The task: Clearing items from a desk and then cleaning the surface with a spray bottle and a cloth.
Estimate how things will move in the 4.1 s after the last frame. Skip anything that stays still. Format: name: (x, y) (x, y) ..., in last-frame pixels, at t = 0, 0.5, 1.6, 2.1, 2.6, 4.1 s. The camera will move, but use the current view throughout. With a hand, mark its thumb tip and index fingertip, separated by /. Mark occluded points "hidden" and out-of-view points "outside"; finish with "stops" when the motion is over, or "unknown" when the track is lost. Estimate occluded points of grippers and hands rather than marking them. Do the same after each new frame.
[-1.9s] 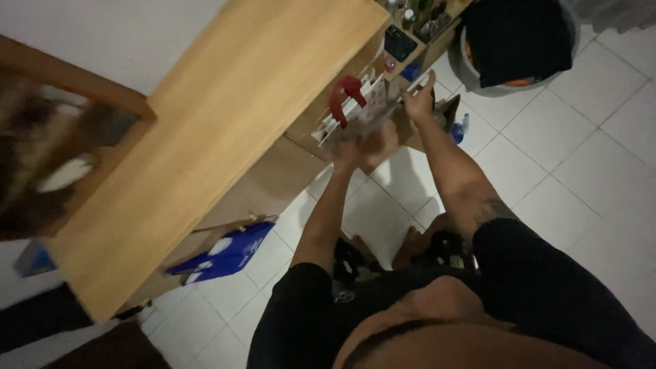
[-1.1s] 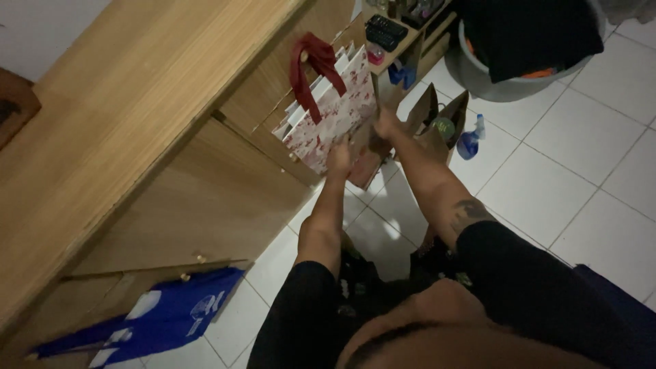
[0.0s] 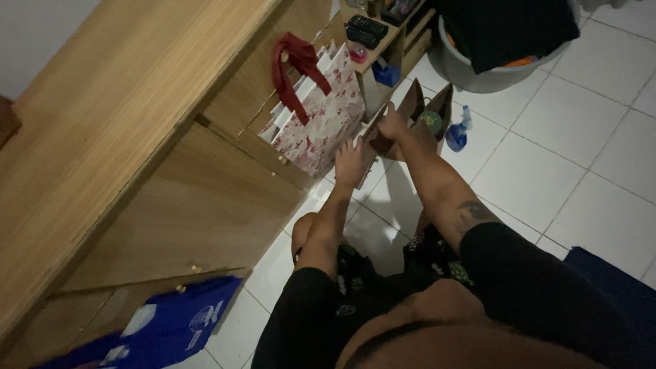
flat brown cardboard sheet: (369, 147) (389, 142) (380, 146) (391, 152) stops
blue spray bottle: (458, 133) (458, 133) (476, 133) outside outside hidden
left hand: (363, 164)/(358, 138) (405, 158)/(399, 144) (436, 118)/(428, 104) (590, 40)/outside outside outside
right hand: (374, 119)/(388, 100) (428, 114)/(442, 108) (482, 125)/(486, 127) outside unknown

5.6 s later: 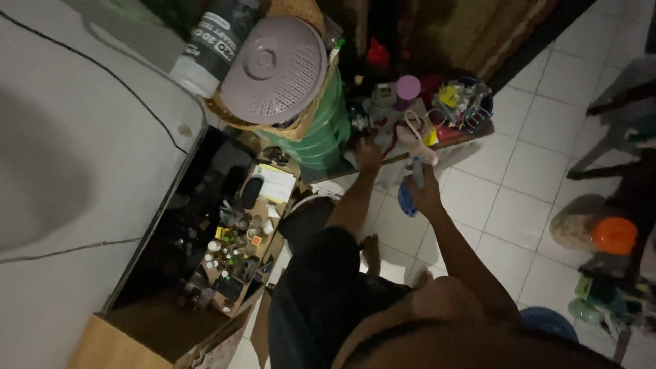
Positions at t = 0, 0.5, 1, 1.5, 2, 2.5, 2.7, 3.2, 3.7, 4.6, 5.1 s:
blue spray bottle: (411, 192) (398, 202) (406, 263) outside outside outside outside outside outside outside outside
light blue cloth: (367, 133) (356, 180) (355, 277) outside outside outside outside outside outside outside outside
left hand: (378, 145)/(371, 137) (348, 181)/(338, 178) (337, 283)/(327, 272) outside outside outside outside outside outside outside outside
right hand: (409, 174)/(415, 163) (385, 188)/(385, 174) (381, 257)/(374, 255) outside outside outside outside outside outside outside outside

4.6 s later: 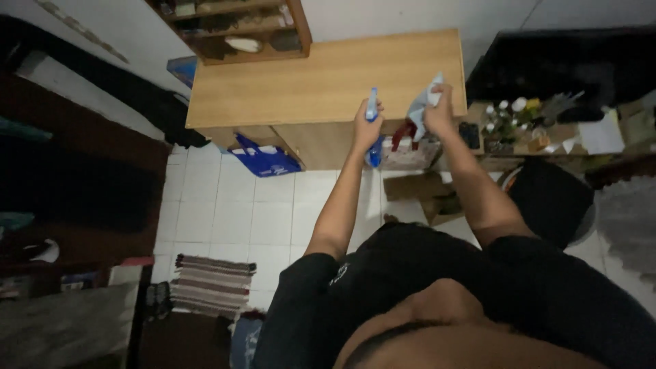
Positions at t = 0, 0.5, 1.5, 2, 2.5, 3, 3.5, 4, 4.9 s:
blue spray bottle: (374, 138) (385, 126) (407, 121) (403, 129) (383, 139) (379, 145) (370, 137) (362, 123) (373, 118)
light blue cloth: (424, 106) (415, 92) (444, 95) (440, 87) (437, 85) (434, 85) (427, 64) (414, 80) (383, 63)
left hand: (381, 116)/(380, 100) (392, 100)/(387, 92) (409, 90)/(402, 91) (404, 98)/(401, 98) (381, 109)/(375, 111) (367, 112)/(362, 116) (367, 111)/(355, 108) (360, 102)/(355, 97) (367, 104)/(359, 99)
right hand: (432, 103)/(434, 88) (425, 86)/(434, 63) (449, 77)/(454, 73) (447, 69)/(449, 64) (443, 67)/(443, 64) (436, 70)/(437, 66) (429, 57)/(438, 44) (395, 79)/(422, 69) (369, 70)/(366, 56)

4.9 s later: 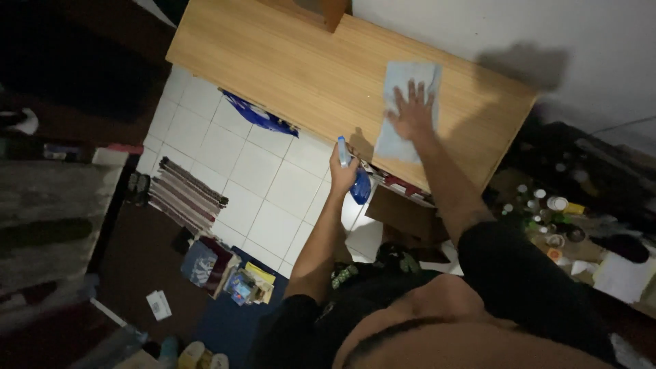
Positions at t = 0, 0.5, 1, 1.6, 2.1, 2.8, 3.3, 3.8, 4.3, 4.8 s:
blue spray bottle: (357, 180) (358, 173) (358, 187) (353, 195) (361, 195) (358, 201) (348, 197) (344, 195) (329, 188) (316, 196)
light blue cloth: (409, 109) (455, 104) (440, 157) (483, 143) (471, 158) (442, 134) (441, 94) (409, 91) (376, 121) (369, 104)
left hand: (358, 159)/(352, 150) (358, 151)/(353, 143) (361, 165)/(357, 156) (357, 177)/(352, 166) (367, 176)/(360, 166) (361, 183)/(358, 175) (348, 178)/(345, 168) (345, 178)/(342, 168) (327, 169)/(322, 161) (313, 177)/(310, 169)
right hand: (387, 112)/(395, 88) (436, 90)/(464, 73) (434, 155)/(445, 136) (453, 139)/(470, 127) (438, 163)/(453, 146) (411, 142)/(429, 123) (410, 81)/(429, 63) (380, 95)/(394, 76) (348, 138)/(356, 114) (346, 119)/(352, 99)

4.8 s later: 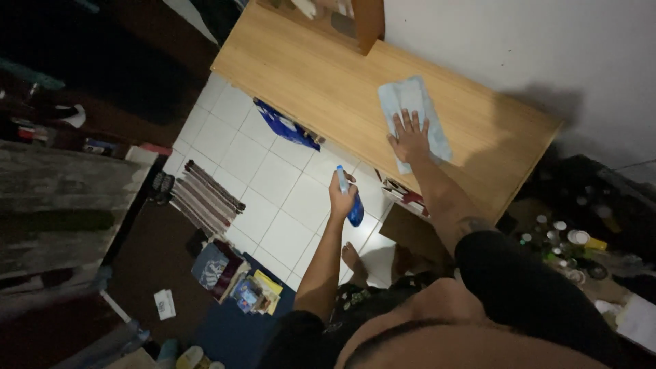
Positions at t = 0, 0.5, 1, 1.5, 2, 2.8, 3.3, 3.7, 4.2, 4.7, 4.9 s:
blue spray bottle: (353, 205) (351, 189) (350, 188) (333, 163) (331, 138) (327, 113) (317, 119) (316, 162) (348, 189) (397, 174) (420, 153)
light blue cloth: (414, 121) (404, 101) (409, 122) (409, 121) (442, 145) (441, 142) (391, 113) (391, 113) (391, 113) (421, 110) (428, 100)
left hand: (352, 186)/(350, 178) (353, 173)/(351, 163) (352, 169)/(348, 160) (348, 149)/(346, 137) (347, 132)/(353, 121) (345, 113)/(352, 103) (334, 131)/(362, 110) (309, 154)/(357, 139) (384, 157)/(409, 145) (408, 159)/(440, 150) (414, 149)/(444, 134)
right hand: (388, 134)/(395, 115) (378, 111)/(386, 94) (388, 136)/(394, 120) (385, 138)/(395, 121) (419, 139)/(441, 139) (412, 133)/(435, 140) (310, 110)/(347, 104) (334, 159)/(353, 162) (368, 187)/(379, 186) (422, 173)/(439, 170) (439, 149)/(452, 144)

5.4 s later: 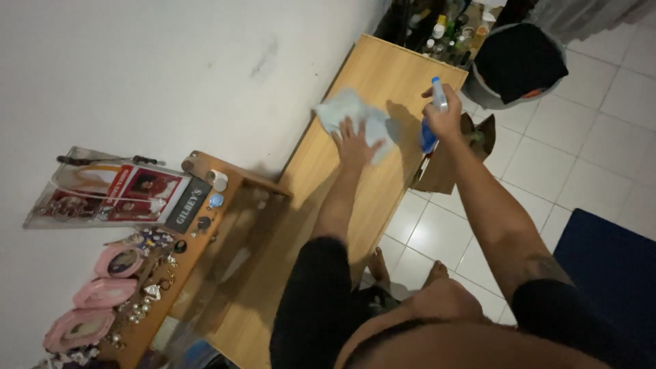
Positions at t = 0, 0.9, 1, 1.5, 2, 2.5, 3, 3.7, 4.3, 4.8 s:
blue spray bottle: (430, 127) (446, 214) (448, 219) (444, 201) (427, 191) (429, 177) (431, 205) (476, 162) (469, 175) (463, 182)
light blue cloth: (356, 123) (374, 183) (382, 174) (360, 222) (353, 140) (362, 116) (356, 180) (392, 67) (381, 73) (349, 106)
left hand: (383, 141)/(363, 121) (407, 195)/(389, 169) (408, 183)/(393, 156) (386, 218)/(355, 200) (383, 146)/(356, 125) (392, 137)/(371, 109) (392, 190)/(364, 166) (423, 73)/(391, 59) (400, 81)/(389, 63) (365, 111)/(349, 100)
right hand: (427, 109)/(426, 93) (434, 189)/(431, 179) (439, 194)/(435, 184) (428, 179)/(424, 169) (422, 172)/(418, 162) (428, 158)/(427, 149) (423, 180)/(423, 169) (472, 146)/(471, 132) (465, 157)/(461, 145) (458, 164)/(454, 151)

